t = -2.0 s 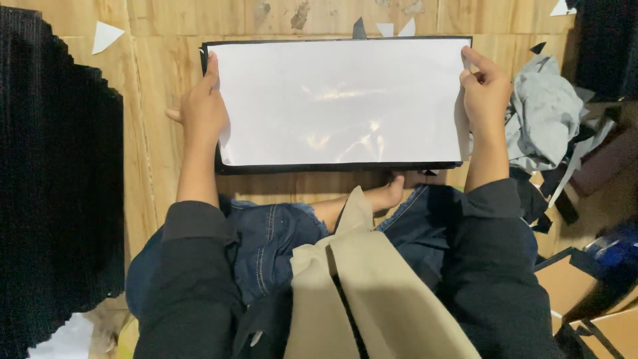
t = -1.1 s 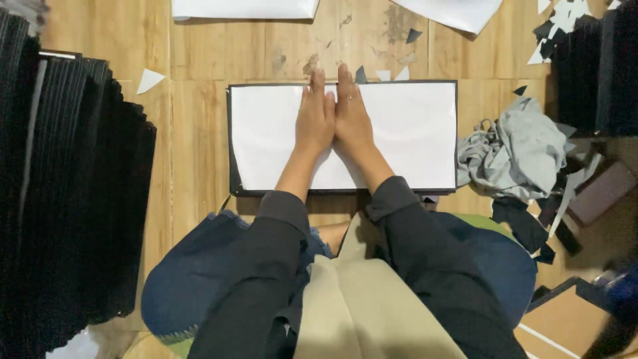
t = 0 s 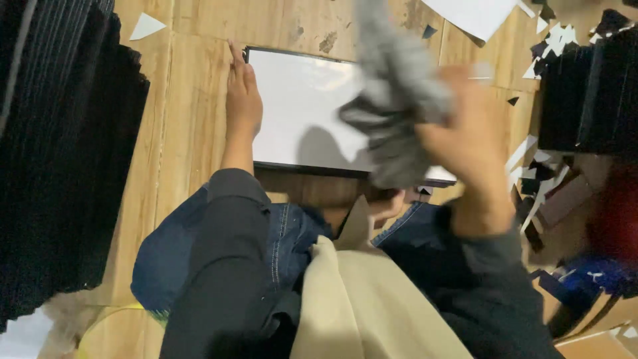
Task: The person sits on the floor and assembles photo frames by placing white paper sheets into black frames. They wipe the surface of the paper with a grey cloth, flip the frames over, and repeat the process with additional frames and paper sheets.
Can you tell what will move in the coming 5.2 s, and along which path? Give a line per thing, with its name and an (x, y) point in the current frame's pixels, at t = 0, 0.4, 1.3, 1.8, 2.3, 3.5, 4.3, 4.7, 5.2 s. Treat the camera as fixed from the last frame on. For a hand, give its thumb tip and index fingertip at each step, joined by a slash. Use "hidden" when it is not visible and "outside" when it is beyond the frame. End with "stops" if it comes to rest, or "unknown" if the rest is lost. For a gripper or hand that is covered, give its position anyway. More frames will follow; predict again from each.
grey cloth: (397, 100) (346, 126) (426, 131) (419, 128) (397, 172) (372, 142) (343, 161) (423, 169) (420, 197)
left hand: (245, 66)/(230, 43) (260, 74)/(255, 46) (264, 79)/(257, 49) (263, 79)/(255, 49) (257, 76)/(246, 49) (254, 77)/(247, 48) (214, 67)/(254, 52) (263, 78)/(256, 52) (369, 126)/(373, 95)
right hand: (424, 126)/(425, 77) (314, 124)/(312, 92) (392, 124)/(383, 100) (399, 97)/(391, 96) (360, 168)/(358, 168) (334, 120)/(329, 104) (283, 180)/(248, 167) (414, 138)/(416, 112) (437, 185)/(439, 164)

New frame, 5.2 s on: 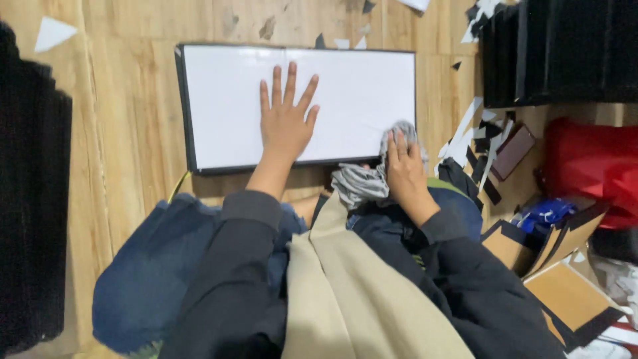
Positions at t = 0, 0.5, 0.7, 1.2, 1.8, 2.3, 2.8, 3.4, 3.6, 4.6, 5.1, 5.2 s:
grey cloth: (379, 170) (390, 161) (350, 134) (373, 125) (386, 128) (375, 142) (374, 131) (364, 119) (356, 127) (328, 121) (297, 107) (291, 101)
left hand: (318, 106)/(316, 74) (257, 88)/(238, 59) (248, 88)/(233, 58) (220, 86)/(195, 57) (210, 89)/(187, 60) (210, 92)/(189, 64) (209, 92)/(181, 65) (208, 89)/(183, 61) (206, 88)/(181, 59) (131, 91)/(129, 70) (121, 105)/(109, 96) (131, 101)/(111, 87)
right hand: (393, 155)/(392, 135) (431, 114)/(431, 109) (287, 125)/(270, 99) (393, 55)/(403, 37) (400, 56)/(409, 35) (407, 77)/(419, 61) (339, 95)/(340, 67) (313, 84)/(316, 62) (284, 111)/(282, 88) (214, 136)/(189, 114) (191, 116)/(172, 100) (180, 80)/(164, 59)

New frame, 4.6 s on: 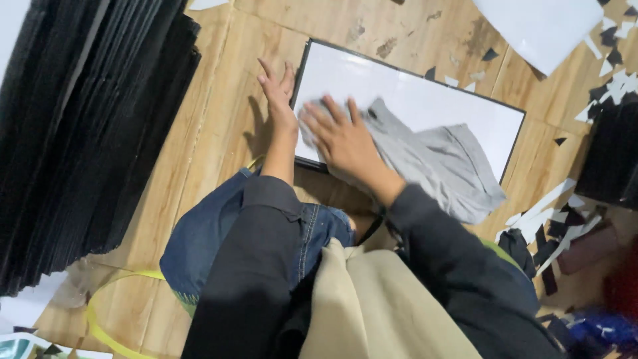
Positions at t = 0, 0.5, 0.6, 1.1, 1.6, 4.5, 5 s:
grey cloth: (419, 162) (394, 139) (391, 131) (441, 160) (453, 169) (553, 221) (553, 221)
left hand: (259, 78)/(261, 58) (246, 86)/(236, 74) (258, 88)/(243, 69) (336, 93)/(324, 60) (339, 93)/(326, 60) (330, 85)/(322, 66) (329, 87)/(322, 68)
right hand: (313, 140)/(300, 114) (301, 116)/(290, 97) (304, 83)/(298, 60) (412, 100)/(416, 77) (432, 123)/(441, 105) unknown

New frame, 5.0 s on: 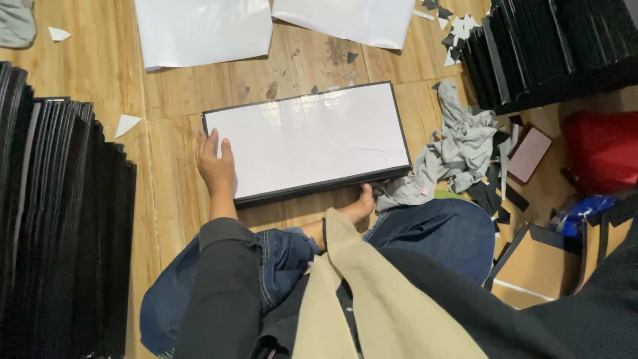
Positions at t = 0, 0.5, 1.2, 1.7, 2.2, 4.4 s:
black-edged cardboard frame: hidden (610, 45) (307, 149) (303, 141) (301, 149) (299, 143)
left hand: (226, 142)/(215, 132) (231, 134)/(224, 122) (250, 155)/(235, 141) (210, 148)/(197, 135) (212, 155)/(193, 139) (187, 131)/(172, 124)

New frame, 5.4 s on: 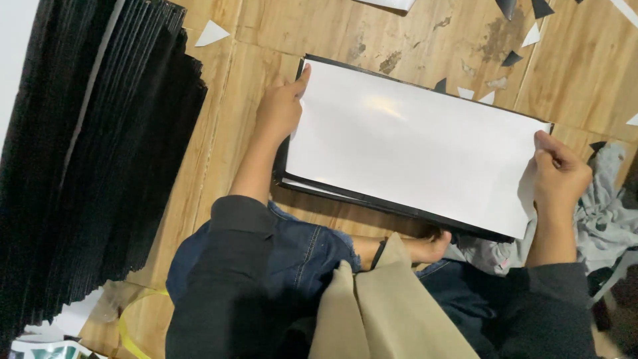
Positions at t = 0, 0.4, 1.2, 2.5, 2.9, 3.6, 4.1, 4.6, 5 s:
grey cloth: (598, 209) (598, 209) (598, 209) (573, 236) (453, 177) (566, 250) (481, 174) (480, 210) (467, 163)
left hand: (284, 99)/(310, 68) (296, 93)/(310, 72) (304, 85)/(310, 74) (324, 111)/(321, 80) (301, 99)/(300, 71) (303, 106)/(300, 77) (305, 103)/(299, 73) (302, 99)/(296, 71) (303, 105)/(296, 76)
right hand: (545, 153)/(543, 135) (542, 158)/(547, 135) (533, 157)/(545, 139) (634, 223)/outside (393, 156)/(394, 144) (630, 200)/(630, 205) (442, 139)/(445, 116) (426, 224)/(426, 209) (408, 107)/(420, 85)

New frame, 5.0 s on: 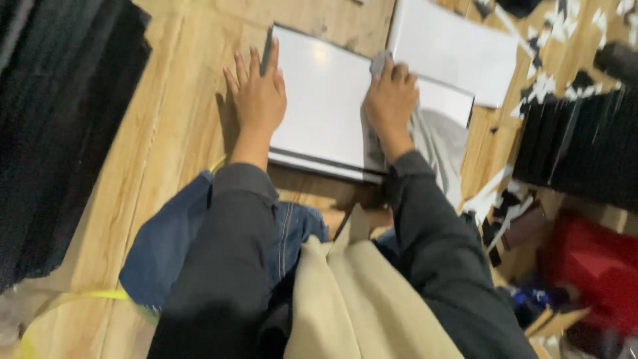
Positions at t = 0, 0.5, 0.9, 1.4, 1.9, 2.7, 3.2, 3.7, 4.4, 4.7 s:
grey cloth: (424, 135) (413, 182) (399, 137) (443, 190) (480, 181) (458, 177) (481, 185) stops
black-edged cardboard frame: hidden hidden hidden hidden hidden hidden outside (538, 148) (366, 128) (369, 121)
left hand: (279, 72)/(274, 41) (281, 65)/(276, 33) (273, 64)/(272, 35) (280, 71)/(278, 39) (292, 76)/(283, 44) (300, 86)/(291, 51) (305, 89)/(293, 52) (353, 58)/(348, 40) (262, 79)/(247, 65) (269, 76)/(258, 56)
right hand: (375, 84)/(386, 64) (355, 166)/(351, 144) (325, 91)/(328, 59) (452, 162)/(468, 148) (517, 127)/(544, 111) (494, 152)/(495, 157) outside outside (448, 170)/(480, 156) (437, 153)/(458, 147)

